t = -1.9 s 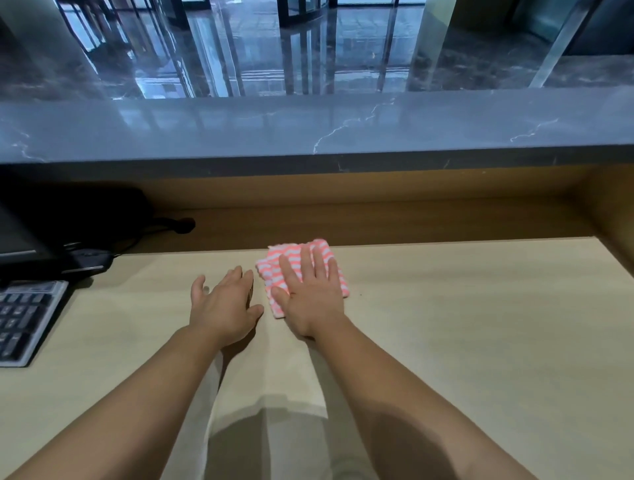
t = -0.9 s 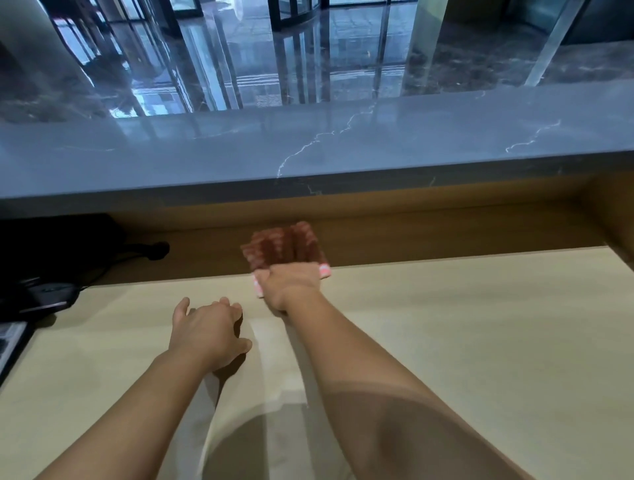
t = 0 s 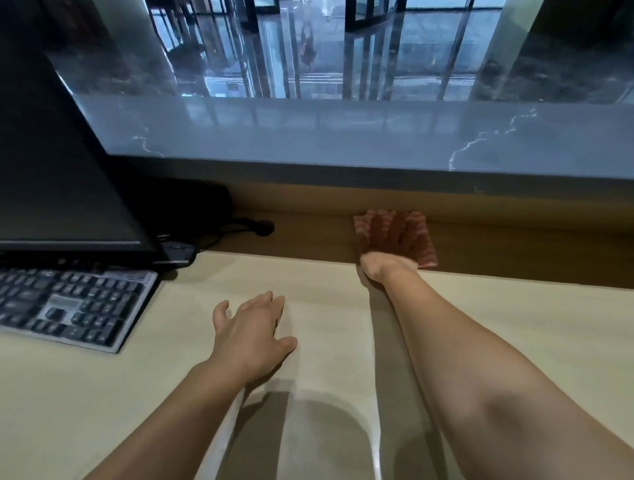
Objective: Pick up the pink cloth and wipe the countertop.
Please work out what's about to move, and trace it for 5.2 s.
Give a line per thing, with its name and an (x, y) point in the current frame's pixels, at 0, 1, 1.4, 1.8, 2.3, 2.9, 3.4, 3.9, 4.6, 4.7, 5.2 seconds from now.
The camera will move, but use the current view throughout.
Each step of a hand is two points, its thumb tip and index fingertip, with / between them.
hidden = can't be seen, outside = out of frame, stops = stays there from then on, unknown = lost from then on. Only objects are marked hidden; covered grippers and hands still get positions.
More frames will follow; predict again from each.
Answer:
pink and white striped cloth: (394, 240) (353, 260) (376, 258) (256, 303) (205, 353) (397, 319) (180, 397) (251, 393) (308, 406) (240, 431) outside
left hand: (294, 328)/(281, 301) (243, 385)/(229, 347) (244, 384)/(228, 365) (215, 435)/(202, 380) outside outside/(202, 453) outside outside outside outside outside
right hand: (366, 255)/(377, 249) (329, 268)/(336, 259) (349, 259)/(361, 262) (228, 311)/(236, 277) (173, 374)/(180, 329) (364, 319)/(380, 286) (137, 421)/(154, 366) (216, 414)/(227, 361) (268, 416)/(291, 364) (196, 448)/(221, 389) outside/(127, 457)

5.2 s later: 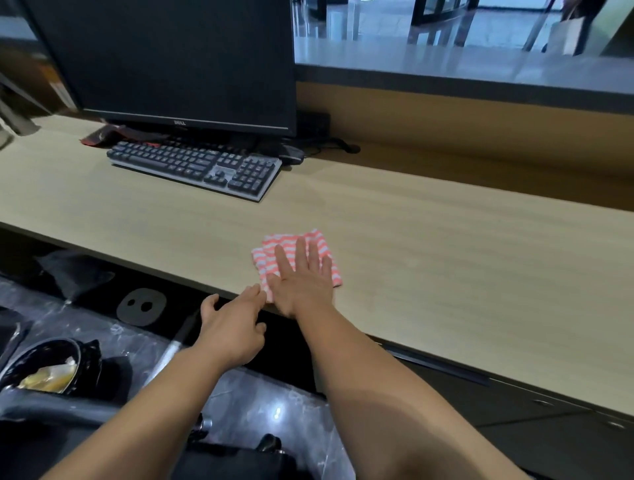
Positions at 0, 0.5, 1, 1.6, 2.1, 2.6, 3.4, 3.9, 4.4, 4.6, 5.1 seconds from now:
pink and white striped cloth: (296, 263) (434, 266) (282, 275) (379, 291) (569, 327) (467, 322) outside outside (553, 45) (526, 20) (463, 61)
left hand: (260, 318)/(267, 287) (269, 319)/(275, 295) (234, 326)/(248, 287) (313, 336)/(325, 291) (412, 356)/(428, 329) (421, 365)/(434, 345) outside outside (449, 67)/(462, 42) (419, 49)/(434, 27) (391, 62)/(394, 68)
right hand: (272, 271)/(280, 243) (408, 263)/(425, 239) (255, 284)/(268, 253) (355, 298)/(361, 266) (536, 321)/(549, 290) (457, 343)/(440, 297) outside outside (566, 74)/(547, 51) (539, 44)/(524, 22) (442, 55)/(440, 49)

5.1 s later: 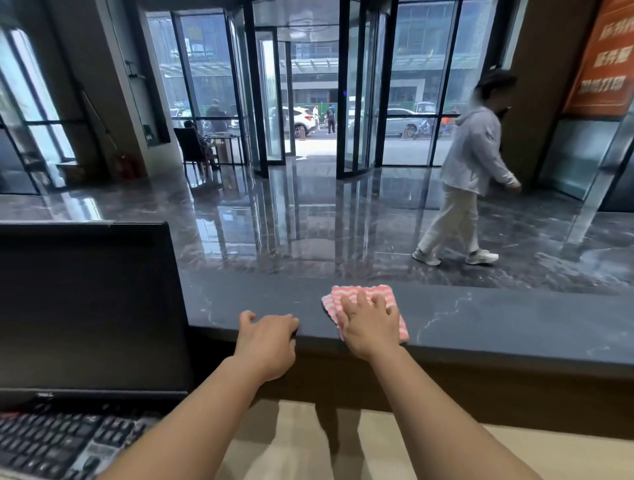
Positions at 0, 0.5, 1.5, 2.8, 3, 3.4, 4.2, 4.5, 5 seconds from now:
pink and white striped cloth: (366, 312) (381, 291) (286, 290) (249, 318) (268, 319) (366, 330) (251, 314) (271, 316) (408, 325)
left hand: (291, 332)/(298, 330) (291, 331)/(300, 317) (246, 342)/(255, 322) (203, 377)/(219, 349) (223, 377)/(234, 354) (286, 375)/(292, 348) (236, 363)/(244, 332) (265, 362)/(274, 336) (423, 373)/(435, 356)
right hand: (344, 310)/(343, 296) (360, 290)/(361, 274) (267, 295)/(268, 279) (226, 333)/(226, 301) (261, 345)/(241, 305) (357, 347)/(347, 317) (240, 333)/(228, 317) (269, 335)/(254, 312) (401, 352)/(385, 322)

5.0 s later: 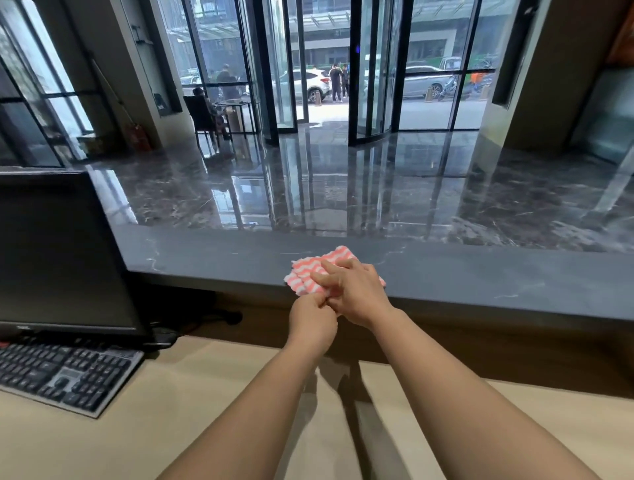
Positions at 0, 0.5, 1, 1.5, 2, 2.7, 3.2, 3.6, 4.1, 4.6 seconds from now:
pink and white striped cloth: (331, 273) (497, 289) (543, 286) (398, 264) (409, 252) (444, 264) (497, 260) outside (552, 279) outside
left hand: (326, 313)/(343, 299) (505, 333)/(515, 320) (539, 321)/(536, 305) (368, 298)/(374, 286) (370, 295)/(372, 278) (371, 298)/(372, 276) (460, 291)/(461, 283) (494, 302)/(499, 283) (490, 306)/(494, 281) (489, 301)/(493, 277)
right hand: (320, 297)/(311, 270) (486, 313)/(470, 283) (526, 290)/(500, 274) (382, 269)/(370, 253) (391, 257)/(387, 239) (421, 267)/(421, 243) (477, 262)/(471, 243) (633, 266)/(631, 248) (528, 285)/(528, 253) outside

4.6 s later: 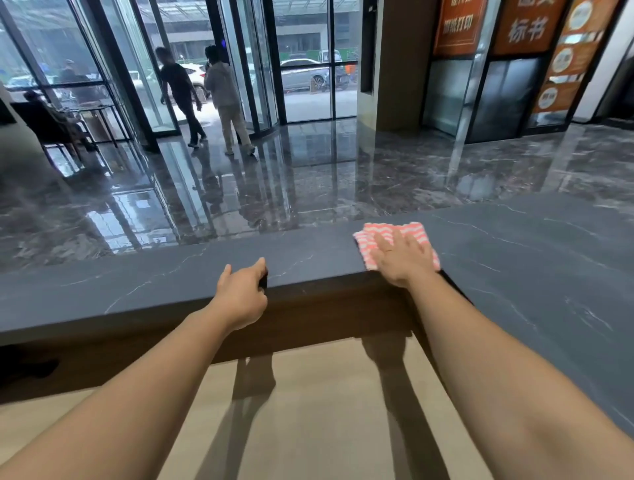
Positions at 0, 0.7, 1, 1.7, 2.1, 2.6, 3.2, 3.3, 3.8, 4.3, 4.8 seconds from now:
pink and white striped cloth: (396, 245) (253, 273) (288, 268) (436, 248) (464, 265) (541, 319) (534, 308) (521, 293) (454, 237) (435, 218) (551, 200)
left hand: (252, 285)/(261, 261) (195, 293)/(205, 278) (230, 283)/(240, 268) (356, 269)/(365, 256) (406, 291)/(414, 278) (490, 388)/(494, 363) (546, 364)/(542, 350) (531, 335)/(530, 333) (480, 268)/(478, 273) (478, 254)/(468, 252) (495, 270)/(464, 247)
right hand: (378, 251)/(378, 229) (233, 293)/(226, 262) (281, 289)/(259, 260) (427, 268)/(417, 233) (446, 282)/(442, 249) (516, 328)/(506, 297) (517, 325)/(498, 289) (506, 309)/(487, 276) (444, 249)/(429, 231) (426, 227)/(415, 212) (532, 205)/(527, 192)

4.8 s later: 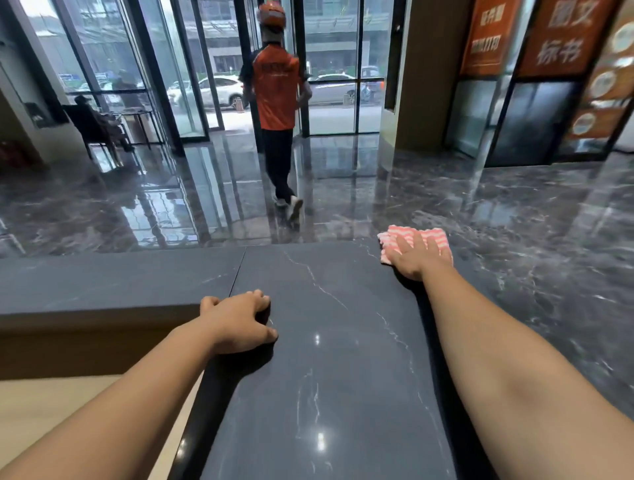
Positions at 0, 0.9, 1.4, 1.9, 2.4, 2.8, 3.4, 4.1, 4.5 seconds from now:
pink and white striped cloth: (415, 246) (358, 266) (438, 278) (287, 313) (459, 301) (398, 296) (395, 268) (439, 295) (427, 365)
left hand: (276, 325)/(271, 292) (307, 330)/(290, 304) (328, 355)/(309, 319) (276, 397)/(256, 380) (334, 401)/(304, 367) (342, 407)/(309, 364) (361, 396)/(326, 343) (358, 385)/(325, 349) (334, 465)/(305, 398)
right hand: (389, 251)/(398, 234) (338, 275)/(341, 254) (415, 287)/(418, 263) (260, 337)/(267, 302) (433, 313)/(435, 283) (374, 308)/(377, 278) (370, 271)/(378, 249) (423, 300)/(429, 290) (402, 372)/(417, 349)

